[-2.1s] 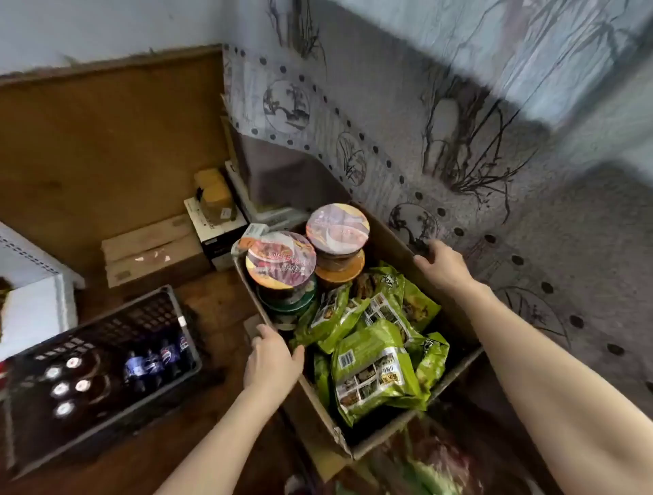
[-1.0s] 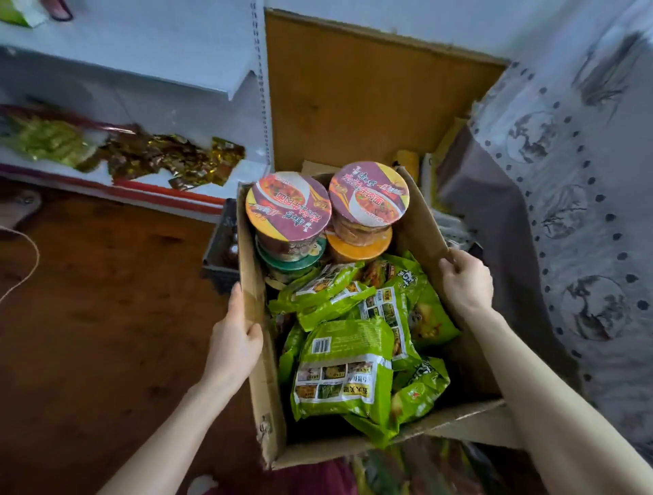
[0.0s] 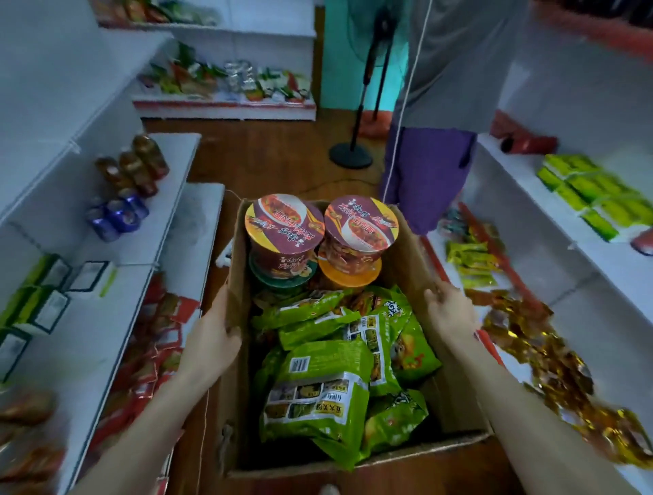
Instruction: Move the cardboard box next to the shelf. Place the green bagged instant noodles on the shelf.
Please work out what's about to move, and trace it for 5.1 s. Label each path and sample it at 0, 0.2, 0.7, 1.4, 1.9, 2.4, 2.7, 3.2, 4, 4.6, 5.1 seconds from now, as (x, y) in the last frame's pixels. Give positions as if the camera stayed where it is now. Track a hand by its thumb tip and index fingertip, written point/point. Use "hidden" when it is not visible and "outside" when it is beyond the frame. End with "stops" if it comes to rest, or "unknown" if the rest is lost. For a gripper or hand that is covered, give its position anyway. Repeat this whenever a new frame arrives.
open cardboard box: (342, 337) (317, 239) (283, 107) (245, 39) (211, 21) (149, 19) (112, 25) (73, 56) (79, 91) stops
green instant noodle bag: (317, 393) (317, 393) (317, 393) (317, 393) (317, 393) (317, 393) (317, 393) (317, 393) (317, 393) (317, 393) (94, 97)
green instant noodle bag: (299, 308) (299, 308) (299, 308) (299, 308) (299, 308) (299, 308) (299, 308) (299, 308) (299, 308) (299, 308) (72, 91)
left hand: (232, 331)/(227, 284) (231, 244)/(221, 213) (227, 110)/(219, 91) (209, 41)/(201, 30) (184, 29)/(173, 21) (130, 31)/(117, 26) (98, 38)/(84, 34) (64, 69)/(50, 67) (78, 105)/(64, 104) (83, 103)/(72, 99) (69, 94)/(68, 95)
right hand: (430, 291)/(429, 287) (385, 201)/(385, 199) (325, 94)/(325, 97) (273, 31)/(273, 34) (229, 15)/(230, 18) (159, 15)/(159, 18) (120, 22)/(120, 25) (82, 53)/(83, 57) (86, 85)/(87, 88) (83, 88)/(84, 90) (87, 93)/(86, 95)

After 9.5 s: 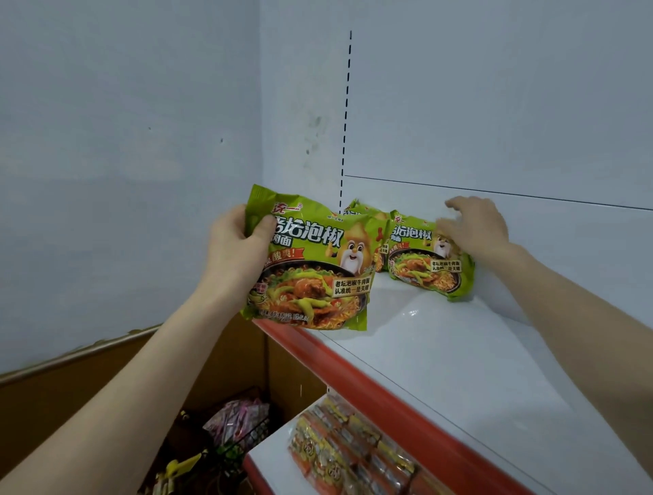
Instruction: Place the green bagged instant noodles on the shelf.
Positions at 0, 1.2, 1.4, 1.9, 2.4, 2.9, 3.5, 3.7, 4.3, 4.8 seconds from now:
green instant noodle bag: (428, 256) (410, 300) (414, 292) (430, 260) (425, 258) (428, 257) (452, 283) stops
green instant noodle bag: (311, 261) (319, 271) (310, 263) (307, 255) (310, 254) (323, 260) (349, 265) (380, 271) (538, 285) (520, 286)
left hand: (272, 213)/(281, 213) (270, 222)/(281, 226) (261, 218)/(271, 221) (257, 214)/(269, 215) (261, 214)/(272, 215) (276, 218)/(287, 216) (298, 219)/(310, 218) (329, 222)/(338, 224) (425, 342)/(393, 374) (422, 342)/(394, 372)
right hand: (440, 215)/(447, 202) (407, 318)/(417, 301) (424, 282)/(432, 286) (451, 212)/(449, 221) (427, 237)/(442, 238) (435, 235)/(446, 218) (455, 185)/(450, 197) (434, 217)/(429, 218) (582, 266)/(597, 249) (559, 263)/(584, 252)

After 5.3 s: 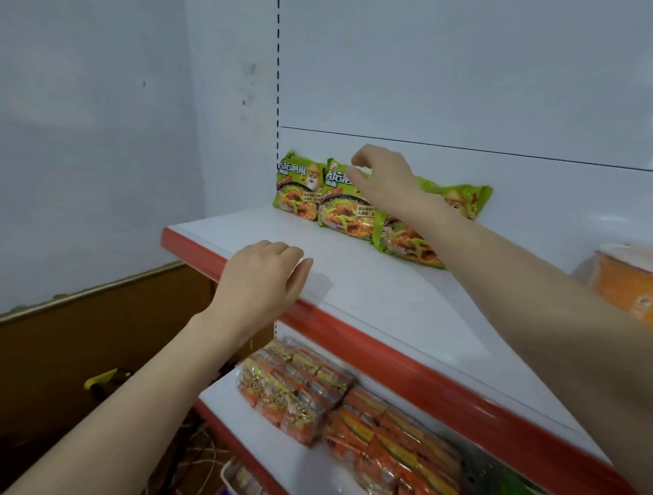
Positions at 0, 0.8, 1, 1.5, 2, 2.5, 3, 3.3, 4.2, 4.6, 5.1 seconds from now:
green instant noodle bag: hidden outside outside outside outside outside outside outside (247, 210) (281, 219) (264, 247)
green instant noodle bag: hidden outside outside outside outside outside outside outside (90, 267) (149, 240) (160, 245)
left hand: (309, 259)/(289, 273) outside outside outside outside outside outside outside (8, 247)/outside (97, 216)/(87, 205) (120, 215)/(111, 204)
right hand: (350, 164)/(353, 159) outside outside outside outside outside outside outside (291, 175)/(305, 172) (311, 203)/(314, 203) (289, 222)/(289, 228)

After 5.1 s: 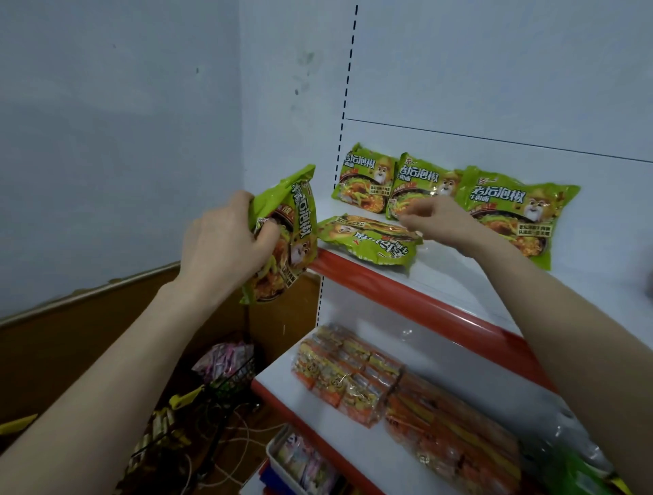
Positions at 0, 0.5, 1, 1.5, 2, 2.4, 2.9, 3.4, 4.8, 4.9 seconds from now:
green instant noodle bag: (369, 240) (368, 243) (379, 194) (368, 177) (363, 180) stops
green instant noodle bag: (283, 237) (269, 228) (280, 230) (286, 217) (291, 209) (312, 182) (414, 179) (419, 198) (426, 214) (426, 214)
left hand: (270, 209)/(253, 198) (261, 201)/(238, 188) (269, 211)/(248, 188) (275, 196)/(252, 179) (280, 188)/(258, 171) (282, 155)/(285, 153) (387, 218)/(356, 208) (388, 249)/(370, 265) (225, 464)/(210, 472) outside
right hand: (398, 217)/(394, 223) (334, 224)/(315, 212) (396, 153)/(410, 165) (385, 170)/(388, 177) (384, 186)/(391, 183) (353, 135)/(345, 151) (427, 163)/(438, 148) (426, 178)/(434, 161) (155, 346)/(164, 339) (136, 430)/(142, 412)

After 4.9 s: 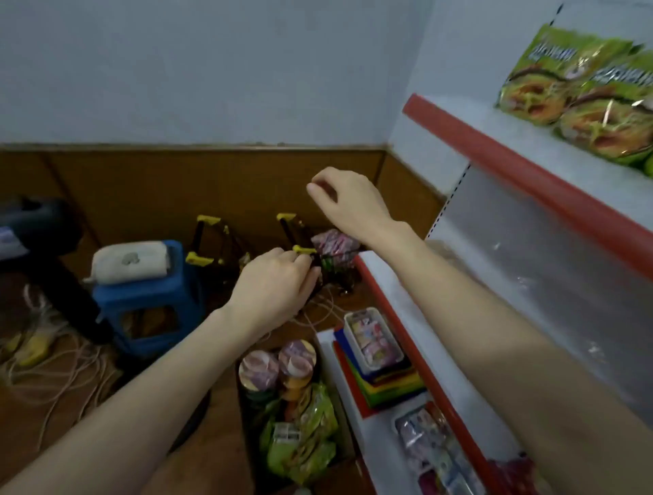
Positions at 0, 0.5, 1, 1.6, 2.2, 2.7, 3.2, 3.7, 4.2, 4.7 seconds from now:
green instant noodle bag: (314, 410) (314, 410) (314, 410) (307, 411) (305, 417) (305, 409) (326, 367) (455, 257) outside outside
green instant noodle bag: (283, 442) (283, 442) (283, 442) (289, 433) (281, 435) (275, 426) (259, 391) (329, 275) (484, 122) (559, 97)
left hand: (319, 264)/(302, 277) (269, 419)/(257, 425) (281, 433)/(274, 429) (287, 449)/(282, 419) (283, 452)/(274, 439) (270, 438)/(263, 424) (262, 396)/(246, 377) (316, 278)/(313, 248) (537, 71)/(529, 38) outside
right hand: (310, 179)/(311, 179) (312, 348)/(314, 342) (318, 417)/(321, 411) (317, 403)/(319, 391) (319, 407)/(320, 405) (316, 402)/(315, 397) (335, 357)/(342, 340) (474, 223)/(498, 209) outside outside

